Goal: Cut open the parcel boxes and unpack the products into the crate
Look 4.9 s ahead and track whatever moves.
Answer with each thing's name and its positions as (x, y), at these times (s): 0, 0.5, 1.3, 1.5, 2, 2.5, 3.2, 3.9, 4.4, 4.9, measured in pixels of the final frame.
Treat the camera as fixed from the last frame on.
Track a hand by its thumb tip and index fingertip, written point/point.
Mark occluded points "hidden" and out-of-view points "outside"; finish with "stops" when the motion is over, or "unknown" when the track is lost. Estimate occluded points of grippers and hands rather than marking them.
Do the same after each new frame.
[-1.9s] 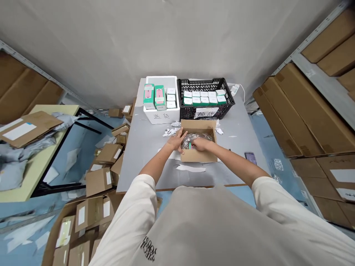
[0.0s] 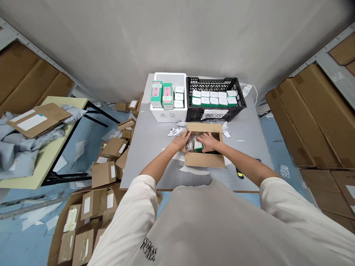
brown cardboard parcel box: (205, 146) (206, 147) (207, 153) (207, 153) (208, 145) (207, 144) (203, 143) (189, 140) (168, 136) (161, 135)
green and white product box: (199, 146) (207, 139) (218, 144) (228, 145) (255, 143) (233, 150) (230, 151) stops
left hand: (187, 155)/(192, 132) (188, 155)/(191, 133) (203, 150)/(203, 134) (212, 149)/(214, 133) (232, 140)/(234, 126) (214, 145)/(212, 134) (194, 157)/(185, 145) (177, 152)/(171, 143) (152, 150)/(142, 140) (162, 157)/(162, 142)
right hand: (203, 150)/(198, 142) (211, 134)/(212, 124) (228, 152)/(232, 130) (237, 154)/(239, 137) (258, 154)/(266, 145) (233, 160)/(241, 156) (226, 159)/(227, 148) (204, 154)/(205, 148) (181, 146)/(183, 144) (176, 148)/(177, 144)

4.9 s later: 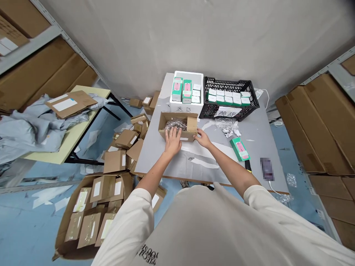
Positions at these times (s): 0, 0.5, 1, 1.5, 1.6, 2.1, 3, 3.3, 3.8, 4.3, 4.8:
green and white product box: (240, 149) (241, 148) (236, 147) (229, 148) (226, 149) (223, 145) (221, 150) stops
left hand: (181, 142)/(183, 129) (214, 146)/(218, 135) (235, 157)/(235, 149) (231, 149)/(222, 144) (230, 145)/(217, 139) (225, 151)/(222, 136) (221, 155)/(221, 143) (221, 155)/(221, 143) (221, 155)/(220, 143) (222, 156)/(221, 143) (224, 157)/(224, 143)
right hand: (193, 136)/(194, 134) (233, 148)/(233, 144) (242, 155)/(247, 148) (236, 155)/(240, 145) (234, 156)/(238, 144) (231, 150)/(234, 137) (229, 154)/(225, 146) (229, 153)/(226, 148) (226, 155)/(223, 149) (229, 150)/(225, 146) (225, 149)/(224, 143)

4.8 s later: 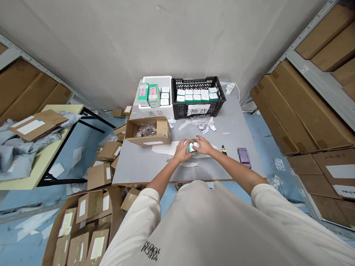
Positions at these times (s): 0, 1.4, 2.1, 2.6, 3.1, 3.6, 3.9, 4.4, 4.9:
pink tumbler: hidden (192, 146) (192, 146) (196, 140) (197, 137) (194, 129) stops
left hand: (193, 154)/(191, 140) (191, 155)/(190, 152) (190, 153)/(191, 139) (192, 150)/(192, 136) (196, 150)/(193, 134) (198, 136)/(193, 128) stops
right hand: (194, 146)/(194, 141) (193, 149)/(193, 146) (193, 148)/(193, 143) (198, 139)/(199, 133) (202, 131)/(204, 124) (202, 126)/(200, 122) (200, 129)/(196, 125) (198, 132)/(199, 129) (197, 132)/(201, 128)

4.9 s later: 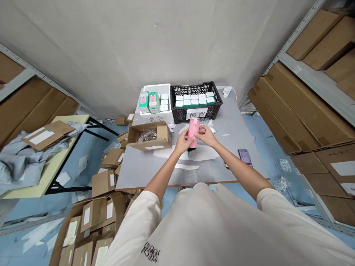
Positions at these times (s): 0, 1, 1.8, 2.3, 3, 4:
pink tumbler: (193, 133) (191, 129) (192, 134) (196, 138) (196, 133) (190, 143)
left hand: (195, 138)/(190, 129) (189, 130)/(189, 128) (196, 139)/(189, 129) (196, 146)/(198, 135) (186, 148)/(187, 144) (184, 150)/(185, 145)
right hand: (195, 134)/(199, 130) (197, 133)/(198, 128) (196, 132)/(197, 125) (198, 136)/(195, 122) (197, 131)/(200, 119) (191, 146)/(189, 136)

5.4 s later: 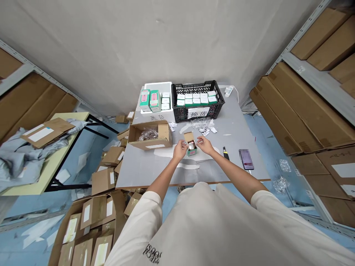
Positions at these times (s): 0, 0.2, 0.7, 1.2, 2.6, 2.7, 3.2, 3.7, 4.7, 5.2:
green and white product box: (191, 148) (191, 148) (192, 148) (192, 147) (192, 136) (189, 134) (172, 110) (163, 99) stops
left hand: (188, 146)/(185, 141) (189, 146)/(184, 139) (187, 146)/(188, 144) (190, 151)/(190, 145) (186, 127)/(184, 125) (183, 124)/(181, 122) (171, 124)/(170, 117) (163, 114)/(161, 107) (150, 136)/(151, 130) (141, 148)/(137, 142)
right hand: (197, 144)/(197, 139) (196, 146)/(196, 139) (199, 145)/(195, 142) (198, 149)/(194, 145) (200, 146)/(202, 141) (197, 144)/(199, 139) (173, 117)/(179, 117) (163, 105)/(168, 106) (159, 134)/(159, 134) (158, 147)/(159, 145)

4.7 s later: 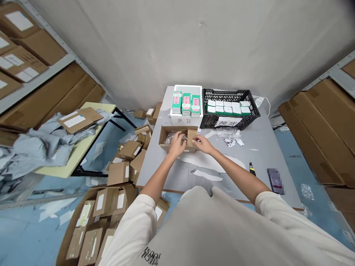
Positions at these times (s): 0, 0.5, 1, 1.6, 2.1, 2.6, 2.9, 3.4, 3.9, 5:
brown cardboard parcel box: (179, 138) (178, 140) (180, 141) (181, 138) (180, 140) (180, 141) (177, 145) (137, 164) (108, 169) (111, 205)
left hand: (185, 141)/(186, 136) (174, 153)/(170, 146) (169, 151)/(167, 146) (167, 151)/(169, 146) (166, 144)/(169, 140) (168, 155)/(175, 146) (166, 163)/(172, 152) (132, 193)/(131, 177) (107, 204)/(109, 189) (100, 229)/(95, 219)
right hand: (194, 142)/(193, 141) (191, 155)/(191, 152) (191, 140)/(193, 135) (187, 134)/(193, 126) (190, 144)/(192, 139) (192, 151)/(192, 145) (192, 154)/(190, 148) (158, 167)/(154, 163) (122, 177)/(123, 173) (117, 202)/(117, 199)

